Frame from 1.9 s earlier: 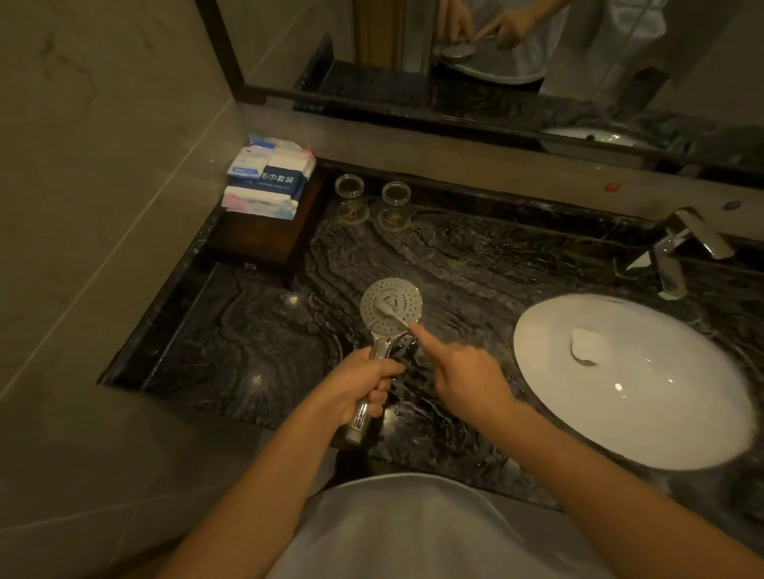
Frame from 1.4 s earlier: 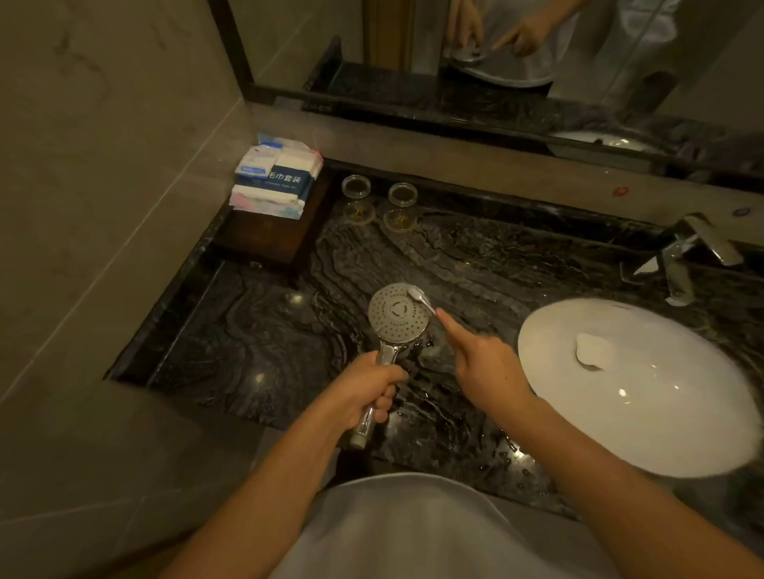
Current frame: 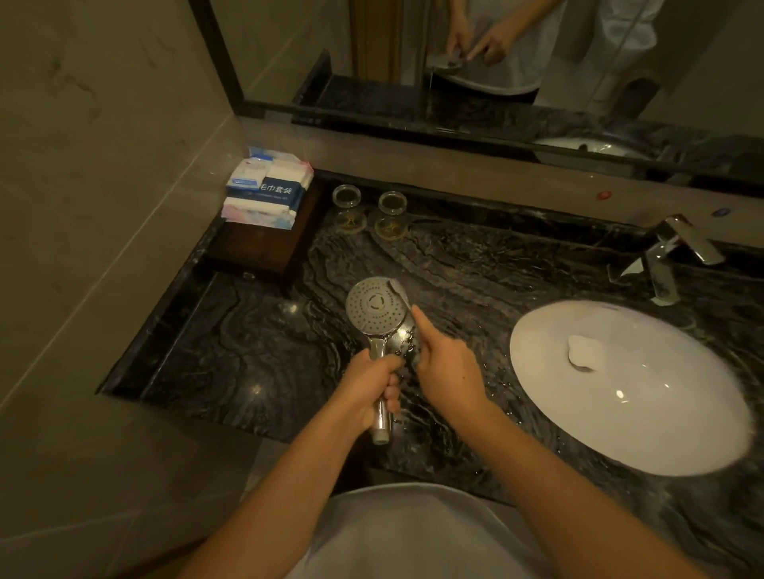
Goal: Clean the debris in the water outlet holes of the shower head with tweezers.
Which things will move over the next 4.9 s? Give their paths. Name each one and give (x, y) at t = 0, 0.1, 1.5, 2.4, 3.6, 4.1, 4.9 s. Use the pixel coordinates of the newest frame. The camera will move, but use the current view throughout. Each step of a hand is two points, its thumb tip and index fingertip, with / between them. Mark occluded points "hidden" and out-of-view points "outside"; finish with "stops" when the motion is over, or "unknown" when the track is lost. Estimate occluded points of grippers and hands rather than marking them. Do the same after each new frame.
chrome handheld shower head: (377, 328) (370, 328) (375, 324) (386, 324) (378, 333) (386, 337) (392, 347)
thin white toothbrush: (407, 304) (400, 321) (394, 338) (399, 324) (419, 323) (418, 331) (405, 341)
left hand: (401, 366)/(395, 364) (397, 362)/(392, 359) (400, 359)/(398, 355) (406, 364)/(405, 357) (404, 373)/(396, 368) (408, 379)/(403, 374) (377, 388)/(382, 383)
right hand: (423, 343)/(416, 299) (416, 361)/(408, 317) (418, 383)/(405, 331) (427, 367)/(409, 317) (436, 367)/(428, 319) (436, 375)/(430, 327) (433, 361)/(410, 334)

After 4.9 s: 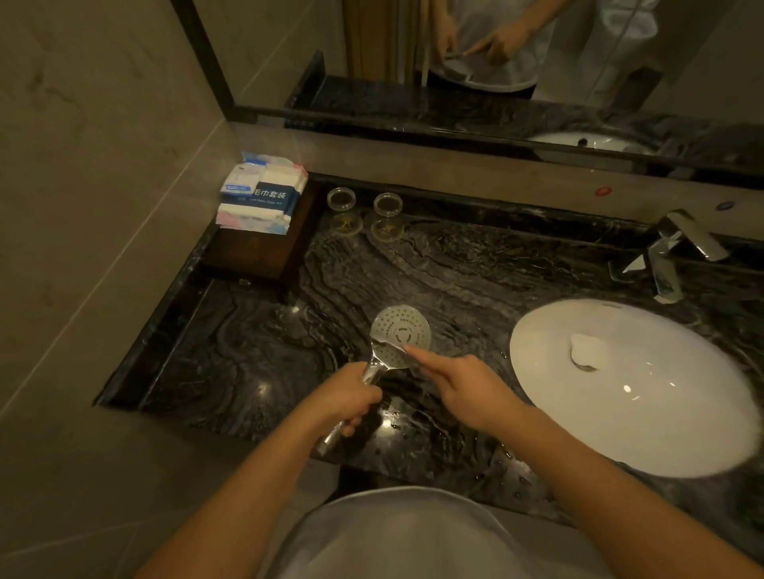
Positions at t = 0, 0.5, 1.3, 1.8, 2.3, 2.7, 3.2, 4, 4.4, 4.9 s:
thin white toothbrush: (400, 347) (394, 350) (399, 349) (399, 354) (399, 359) (414, 345) (383, 359) (395, 325) (406, 316) (387, 354)
left hand: (373, 395)/(378, 390) (361, 392)/(367, 390) (379, 395)/(371, 387) (383, 408)/(379, 396) (379, 413)/(375, 401) (377, 404)/(374, 397) (378, 403)/(381, 396) (374, 404)/(377, 396) (376, 399)/(378, 392) (388, 402)/(387, 394)
right hand: (428, 367)/(404, 340) (430, 360)/(400, 343) (448, 357)/(405, 332) (441, 353)/(400, 336) (442, 358)/(405, 340) (453, 353)/(419, 326) (410, 380)/(388, 348) (420, 347)/(403, 318) (426, 340)/(412, 309) (412, 382)/(395, 345)

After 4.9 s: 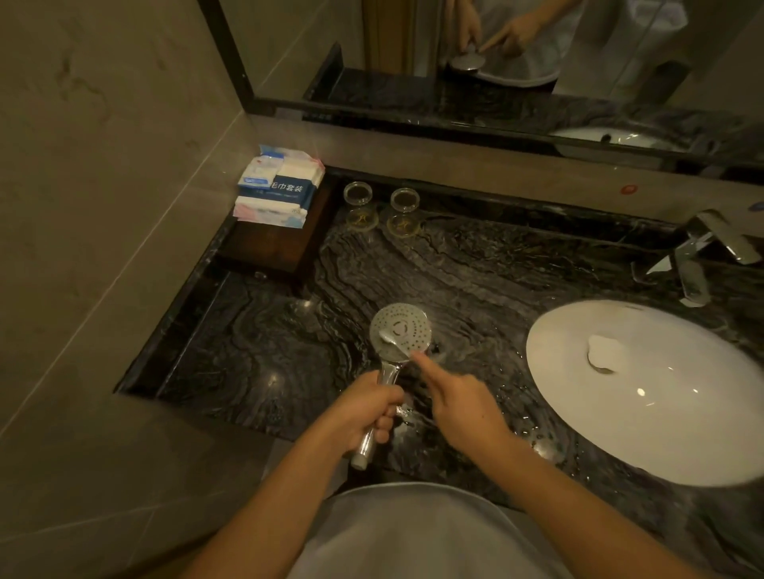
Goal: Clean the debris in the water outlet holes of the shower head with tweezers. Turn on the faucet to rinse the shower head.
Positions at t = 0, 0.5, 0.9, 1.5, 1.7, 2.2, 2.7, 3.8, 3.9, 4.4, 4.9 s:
chrome handheld shower head: (394, 353) (398, 358) (361, 339) (354, 345) (348, 354) (367, 364) (531, 428) (695, 438) (692, 423) (693, 365) (680, 353)
thin white toothbrush: (403, 351) (427, 324) (450, 361) (425, 332) (415, 329) (406, 342) stops
chrome faucet lever: (728, 235) (728, 235) (728, 235) (728, 235) (728, 235) (728, 235) (728, 235) (728, 235) (728, 235) (717, 227) (685, 236)
left hand: (403, 400)/(402, 391) (407, 407)/(403, 399) (386, 379)/(375, 374) (372, 385)/(363, 385) (362, 395)/(356, 392) (369, 409)/(366, 402) (524, 482)/(519, 472) (716, 495)/(710, 489) (716, 475)/(707, 469) (722, 408)/(713, 405) (707, 390)/(700, 387)
right hand: (428, 380)/(412, 342) (448, 354)/(435, 315) (459, 381)/(451, 378) (416, 353)/(423, 360) (402, 348)/(412, 357) (412, 358)/(422, 362) (590, 461)/(600, 454) outside outside (720, 261)/(708, 229) (694, 246)/(690, 214)

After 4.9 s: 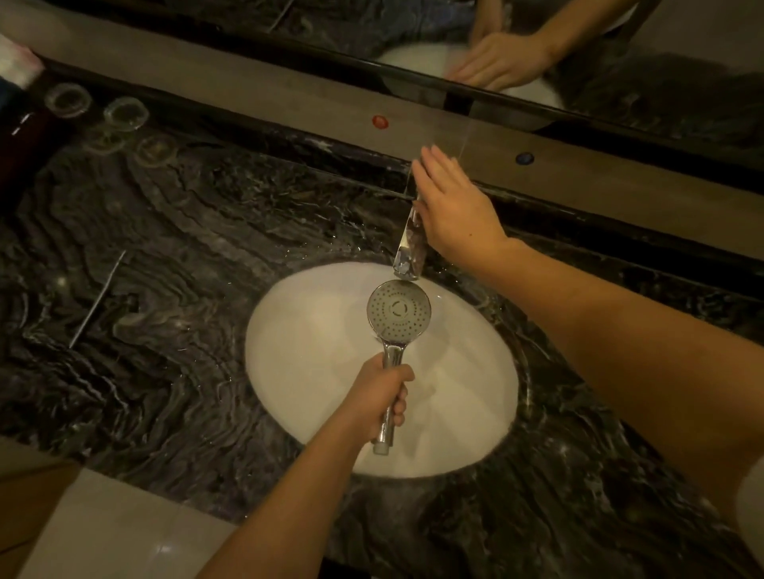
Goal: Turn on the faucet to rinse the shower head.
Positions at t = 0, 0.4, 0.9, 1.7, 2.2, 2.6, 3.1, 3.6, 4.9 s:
chrome handheld shower head: (396, 333) (397, 318) (396, 312) (386, 279) (324, 269) (297, 276) (401, 332) (403, 303) (330, 249)
left hand: (410, 378)/(403, 374) (410, 363)/(402, 358) (411, 354)/(404, 352) (416, 285)/(418, 294) (355, 258)/(366, 261) (344, 277)/(339, 294) (426, 378)/(395, 372) (429, 349)/(404, 341) (356, 229)/(356, 255)
right hand: (419, 202)/(420, 159) (424, 190)/(417, 153) (427, 191)/(412, 153) stops

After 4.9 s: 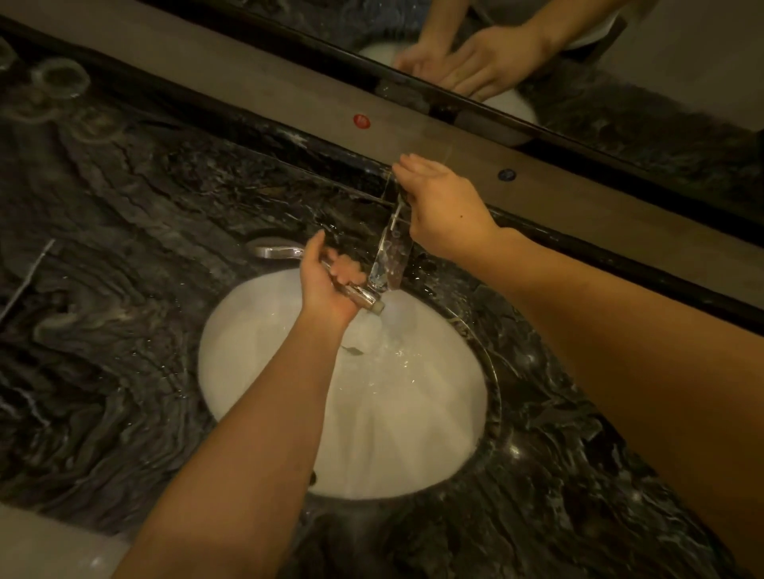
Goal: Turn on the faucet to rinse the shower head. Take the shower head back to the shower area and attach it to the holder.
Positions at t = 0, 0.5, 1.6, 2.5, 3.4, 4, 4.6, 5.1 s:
chrome handheld shower head: (301, 254) (356, 327) (370, 324) (337, 314) (295, 381) outside hidden hidden
chrome faucet lever: (408, 189) (409, 196) (409, 195) (410, 202) (428, 206) (428, 206) hidden hidden
left hand: (330, 234)/(330, 263) (368, 354)/(352, 356) (377, 344)/(368, 354) (342, 339)/(336, 346) (281, 426)/(262, 426) outside outside unknown
right hand: (414, 203)/(399, 156) (412, 211)/(397, 159) (410, 210)/(398, 156) (413, 220)/(405, 166) (367, 438)/(382, 386) outside outside unknown

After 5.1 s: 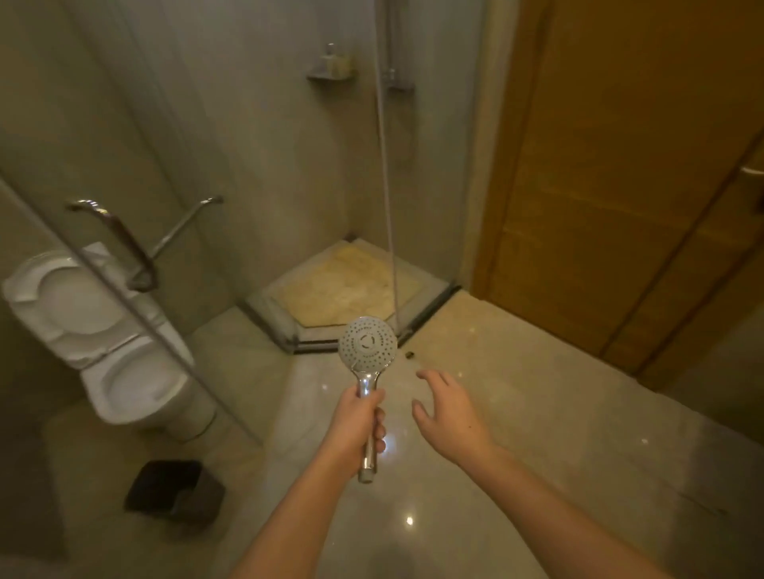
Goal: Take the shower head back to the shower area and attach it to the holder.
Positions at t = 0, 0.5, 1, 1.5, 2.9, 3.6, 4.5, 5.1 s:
chrome handheld shower head: (368, 365) (293, 307) (295, 219) (300, 186) (341, 85) (360, 6) outside outside
left hand: (383, 396)/(379, 397) (309, 327)/(306, 329) (306, 235)/(305, 235) (308, 197)/(308, 198) (345, 93)/(345, 95) (363, 17)/(363, 19) (367, 1)/(368, 1) outside
right hand: (415, 400)/(419, 375) (329, 327)/(328, 304) (323, 229)/(323, 213) (318, 194)/(321, 184) (353, 91)/(359, 79) outside outside outside

